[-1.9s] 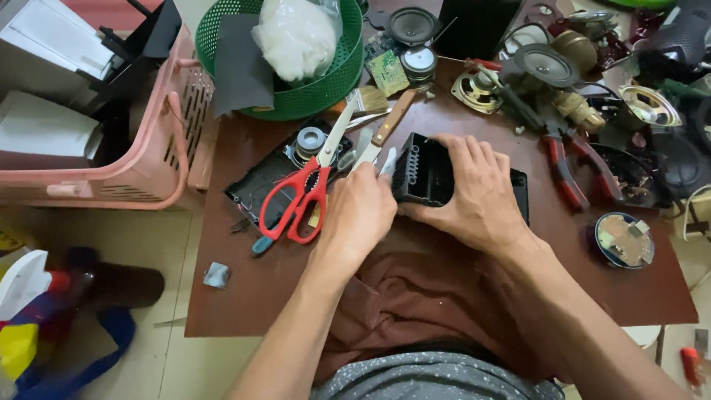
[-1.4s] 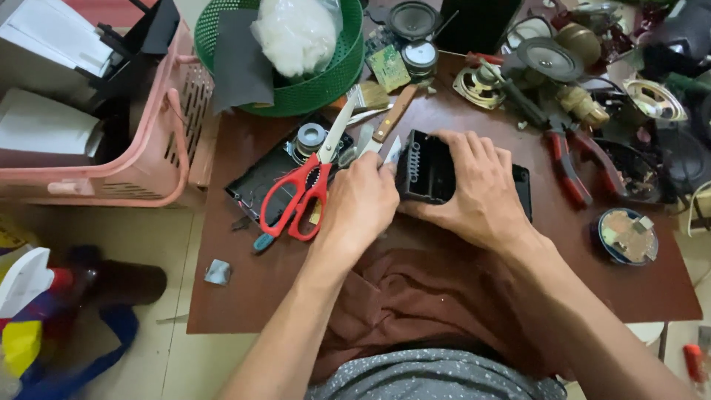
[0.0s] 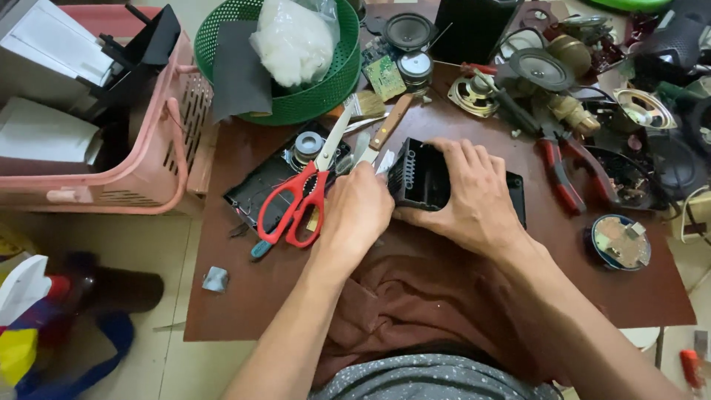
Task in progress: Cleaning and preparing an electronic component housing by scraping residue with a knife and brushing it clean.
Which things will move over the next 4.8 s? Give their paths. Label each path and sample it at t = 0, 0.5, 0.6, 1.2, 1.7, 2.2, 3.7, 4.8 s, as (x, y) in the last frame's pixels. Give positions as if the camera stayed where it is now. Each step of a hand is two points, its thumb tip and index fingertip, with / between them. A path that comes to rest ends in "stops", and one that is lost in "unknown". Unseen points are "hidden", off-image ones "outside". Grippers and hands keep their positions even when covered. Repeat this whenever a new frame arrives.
long wooden-handled knife: (383, 167) (384, 168) (383, 168) (390, 158) (390, 159) (392, 157) (384, 163) (392, 155)
left hand: (378, 179)/(369, 190) (379, 182)/(371, 192) (380, 180)/(371, 187) (387, 170)/(380, 181) (387, 170)/(379, 181) (388, 165)/(384, 175) (380, 174)/(378, 184) (390, 165)/(387, 174)

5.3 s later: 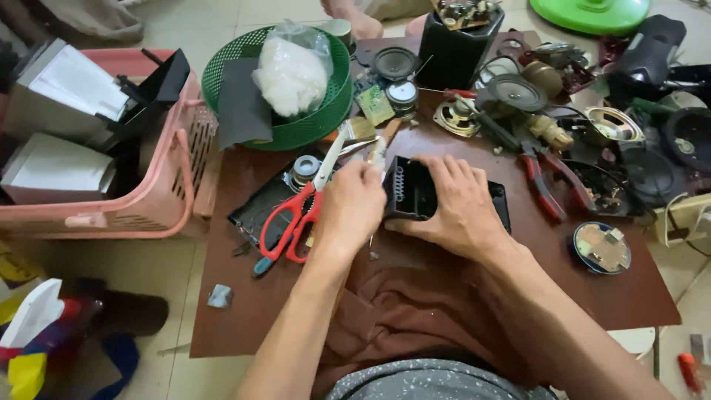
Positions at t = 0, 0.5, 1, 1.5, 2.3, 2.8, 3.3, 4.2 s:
black plastic housing: (429, 193) (450, 176) stops
long wooden-handled knife: (375, 161) (391, 195) (404, 184) (397, 193) (397, 191) (406, 186) stops
left hand: (371, 170)/(377, 180) (387, 200)/(387, 211) (403, 190)/(400, 201) (396, 202)/(393, 213) (398, 201)/(394, 212) (404, 196)/(400, 208) stops
right hand: (392, 226)/(412, 157) (416, 206)/(450, 135) (420, 208)/(446, 141) stops

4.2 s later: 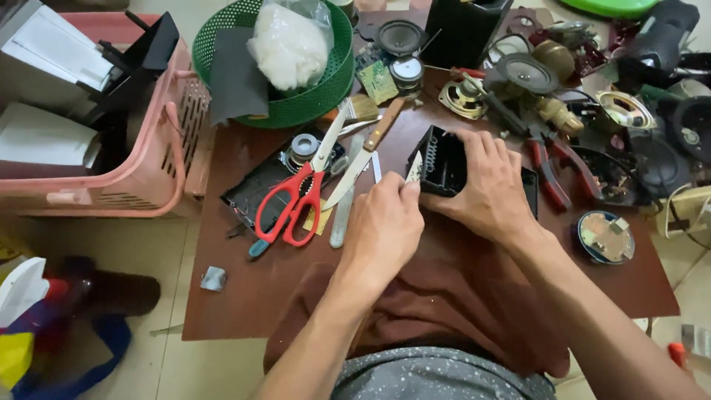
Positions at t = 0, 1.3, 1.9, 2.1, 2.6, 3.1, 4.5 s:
long wooden-handled knife: (413, 173) (400, 190) (394, 189) (398, 188) (425, 184) (397, 182) (403, 176)
left hand: (412, 184)/(407, 200) (399, 199)/(395, 208) (393, 199)/(387, 208) (395, 199)/(392, 209) (419, 198)/(416, 209) (396, 194)/(390, 201) (401, 187)/(399, 199)

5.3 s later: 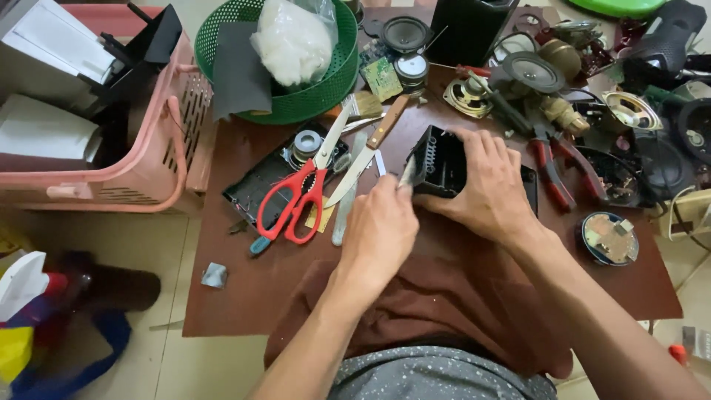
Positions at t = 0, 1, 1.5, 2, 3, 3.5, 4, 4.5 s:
left hand: (403, 188)/(404, 199) (396, 192)/(390, 201) (397, 197)/(391, 206) (395, 201)/(392, 209) (394, 197)/(390, 203) (394, 198)/(391, 204) (396, 196)/(391, 205) (405, 185)/(407, 198)

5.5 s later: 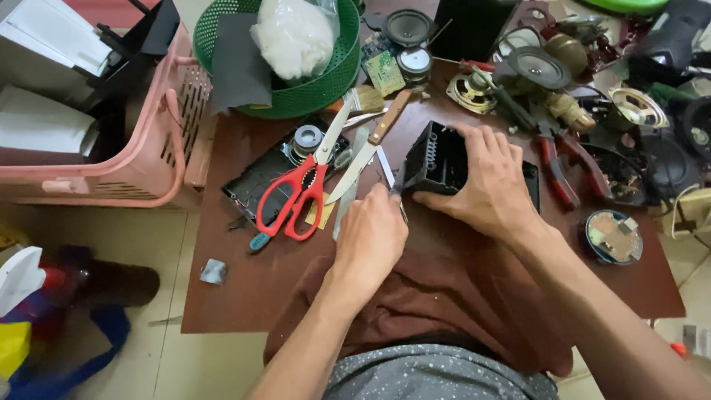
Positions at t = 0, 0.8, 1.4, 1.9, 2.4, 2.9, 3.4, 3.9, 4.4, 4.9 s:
black plastic housing: (455, 163) (456, 163) (454, 164) (472, 167) (472, 167) (472, 167) (472, 167) (469, 165) (478, 156) (482, 158)
long wooden-handled knife: (397, 188) (398, 182) (383, 237) (377, 223) (404, 238) (414, 237) (389, 216) (375, 208) (346, 238) (371, 223)
left hand: (394, 200)/(388, 208) (395, 195)/(391, 203) (395, 194)/(402, 215) (369, 177)/(375, 177) (351, 171)/(358, 187) (279, 135)/(304, 161) (388, 182)/(399, 190) (392, 181)/(388, 192) (371, 202)/(358, 193) (388, 164)/(380, 166)
right hand: (421, 200)/(454, 124) (422, 198)/(452, 123) (420, 200)/(457, 119) (385, 235)/(403, 203) (417, 252)/(399, 231) (419, 241)/(410, 242) (432, 208)/(439, 185) (444, 204)/(481, 130) (447, 190)/(503, 128) (451, 188)/(506, 127)

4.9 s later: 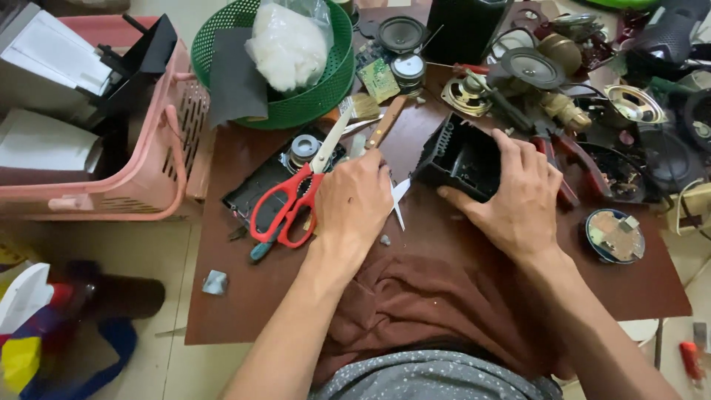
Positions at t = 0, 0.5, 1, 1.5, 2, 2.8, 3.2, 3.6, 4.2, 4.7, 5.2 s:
black plastic housing: (472, 161) (474, 166) (478, 164) (480, 165) (479, 164) (478, 170) (478, 171) (478, 174) (477, 180) (477, 180) (483, 164)
orange-handled paintbrush: (348, 109) (357, 105) (364, 102) (394, 146) (385, 115) (391, 129) (356, 160) (356, 146) (359, 139) (361, 155) (351, 144)
left hand: (381, 169)/(373, 172) (374, 136)/(365, 116) (377, 117)/(373, 114) (394, 135)/(404, 104) (377, 120)/(382, 108) (382, 119)/(385, 105) (337, 142)/(360, 153) (363, 134)/(377, 150) (354, 120)/(368, 143) (360, 140)/(374, 161) (349, 130)/(366, 152)
right hand: (444, 191)/(497, 129) (446, 197)/(497, 134) (447, 195)/(501, 132) (450, 197)/(503, 131) (449, 197)/(502, 133) (448, 211)/(491, 133) (447, 209)/(491, 136) (451, 212)/(484, 138) (452, 221)/(477, 144) (452, 220)/(478, 145) (468, 204)/(509, 133)

